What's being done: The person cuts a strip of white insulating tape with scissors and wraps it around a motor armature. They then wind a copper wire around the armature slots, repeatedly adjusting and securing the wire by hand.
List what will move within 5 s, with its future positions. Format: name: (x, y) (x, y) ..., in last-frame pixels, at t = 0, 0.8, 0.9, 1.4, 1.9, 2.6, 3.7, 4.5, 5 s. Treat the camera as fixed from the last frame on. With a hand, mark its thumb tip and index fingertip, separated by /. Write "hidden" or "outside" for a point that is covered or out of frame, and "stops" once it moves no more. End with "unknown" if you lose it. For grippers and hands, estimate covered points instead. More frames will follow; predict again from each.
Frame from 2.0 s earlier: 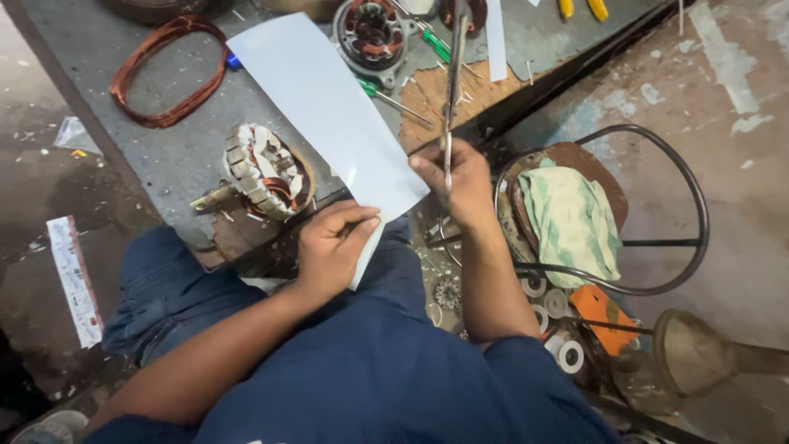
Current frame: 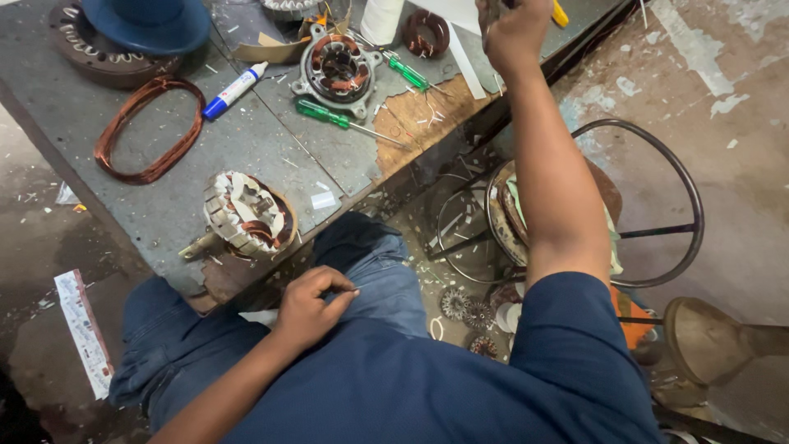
large metal scissors: (491, 10) (431, 201) (407, 211) (405, 210) (400, 211) (421, 217) (308, 292) (303, 294) (301, 297)
white insulation strip: (354, 292) (335, 282) (341, 285) (330, 270) (330, 277) (351, 281) (180, 356) (171, 401) (173, 397)
motor armature with shaft: (249, 215) (249, 215) (249, 215) (226, 225) (180, 315) stops
left hand: (353, 292)/(348, 289) (334, 301)/(338, 293) (337, 308)/(342, 297) (281, 260)/(229, 261) (282, 275)/(262, 253) (332, 307)/(314, 293) (249, 280)/(239, 273) (239, 296)/(233, 288) (238, 290)/(225, 291)
right hand: outside (395, 256)/(402, 248) (374, 281)/(382, 270) (364, 279)/(381, 261) (363, 280)/(389, 273) (383, 287)/(399, 268) (324, 357)/(331, 337) (320, 362)/(321, 334) (318, 362)/(321, 334)

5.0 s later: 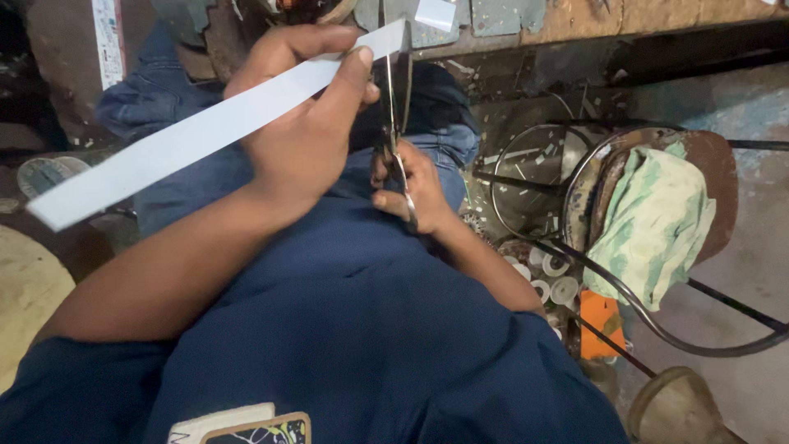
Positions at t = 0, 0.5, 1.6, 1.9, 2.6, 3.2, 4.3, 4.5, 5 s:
white insulation strip: (219, 126) (232, 138) (267, 161) (318, 168) (317, 136) (308, 122) (326, 90) (332, 100) (328, 123)
left hand: (360, 55)/(343, 43) (366, 62)/(359, 41) (370, 59)/(368, 41) (374, 86)/(374, 62) (362, 71)/(357, 59) (372, 53)/(363, 42) (359, 62)/(357, 45) (368, 68)/(362, 52) (364, 93)/(366, 63)
right hand: (369, 203)/(383, 177) (365, 195)/(382, 181) (366, 184)/(383, 180) (382, 209)/(379, 165) (385, 212)/(376, 168) (364, 186)/(383, 171) (376, 206)/(380, 166) (368, 207)/(380, 169) (362, 203)/(379, 175)

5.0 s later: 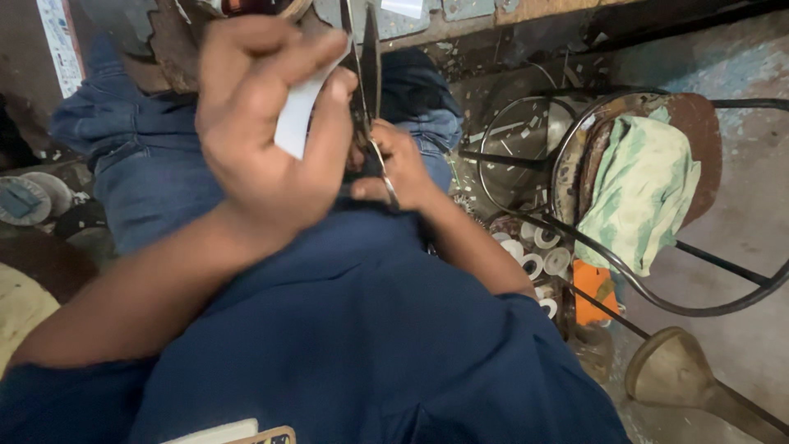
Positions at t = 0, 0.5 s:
large metal scissors: (365, 117) (535, 102)
left hand: (336, 75)/(334, 42) (479, 49)/(474, 7)
right hand: (349, 191)/(365, 161) (474, 148)/(490, 146)

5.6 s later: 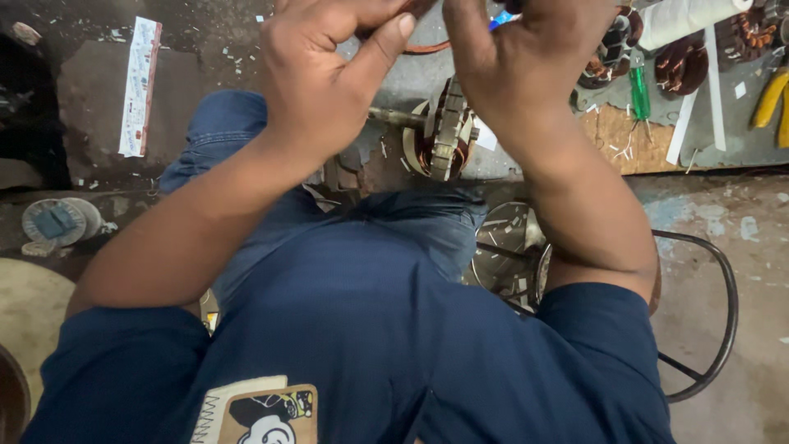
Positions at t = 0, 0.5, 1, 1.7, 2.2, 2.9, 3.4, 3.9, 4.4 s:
copper wire coil: (413, 10) (409, 22) (458, 52) (525, 91) (516, 88) (515, 89) (517, 85) (522, 104) (533, 107)
left hand: (400, 23)/(399, 7) (386, 22)/(382, 15) (414, 124)/(410, 75) (444, 137)/(420, 109) (429, 134)/(422, 107) (423, 125)/(425, 115) (423, 116)/(421, 105) (427, 88)/(432, 73) (437, 81)/(435, 71)

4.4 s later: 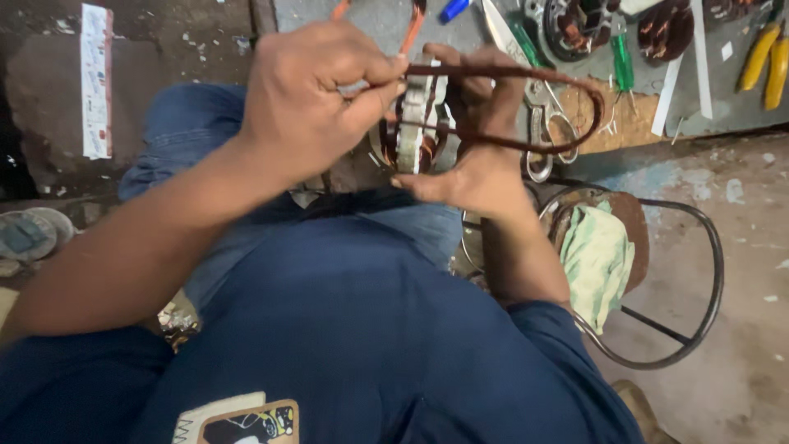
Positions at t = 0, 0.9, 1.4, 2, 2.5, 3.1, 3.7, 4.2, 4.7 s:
motor armature with shaft: (417, 121) (409, 122) (409, 122) (409, 122) (409, 124) (417, 118) (434, 131) (446, 125) (446, 126)
copper wire coil: (499, 106) (470, 121) (431, 129) (424, 132) (435, 128) (445, 125) (478, 144) (496, 146) (492, 142)
left hand: (397, 81)/(394, 71) (385, 106)/(384, 96) (379, 108)/(382, 89) (381, 101)/(388, 89) (383, 119)/(387, 98) (377, 161)/(360, 92) (360, 156)/(369, 156) (372, 170)/(373, 163) (383, 169)/(363, 178)
right hand: (402, 184)/(473, 59) (558, 139)/(595, 49) (441, 110)/(444, 100) (431, 113)/(440, 104) (433, 159)/(452, 112) (447, 158)/(476, 129) (470, 166)/(506, 145) (481, 170)/(516, 151) (476, 168)/(509, 151)

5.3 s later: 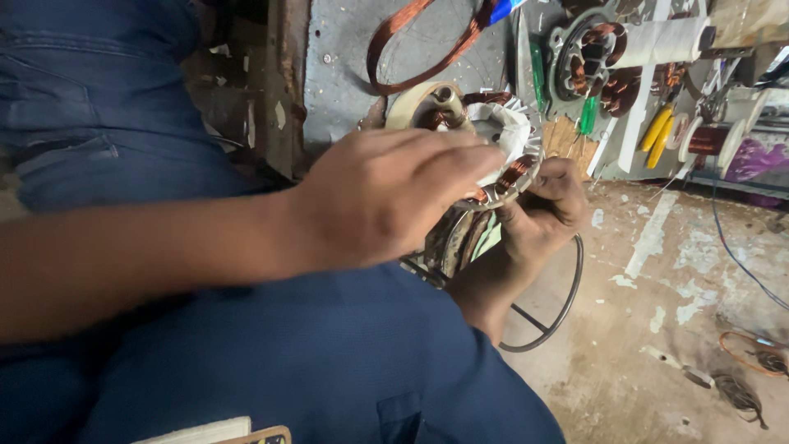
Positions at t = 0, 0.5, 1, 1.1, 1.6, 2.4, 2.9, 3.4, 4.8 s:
motor armature with shaft: (483, 150) (480, 147) (480, 144) (480, 143) (477, 144) (480, 128) (476, 112) (493, 94) (470, 130)
copper wire coil: (515, 175) (512, 169) (508, 167) (508, 167) (508, 169) (490, 151) (494, 129) (505, 146) (488, 113)
left hand: (480, 186)/(499, 154) (437, 181)/(462, 158) (441, 193)/(468, 169) (441, 204)/(466, 173) (445, 203)/(461, 178) (452, 175)/(461, 150) (467, 127)/(487, 78) (482, 148)/(505, 125) (421, 145)/(436, 131)
right hand: (496, 199)/(523, 187) (496, 194)/(524, 182) (493, 193)/(519, 178) (493, 194)/(520, 179) (490, 196)/(519, 183) (483, 178)/(522, 164) (479, 159)/(522, 132) (482, 163)/(538, 130) (465, 157)/(491, 147)

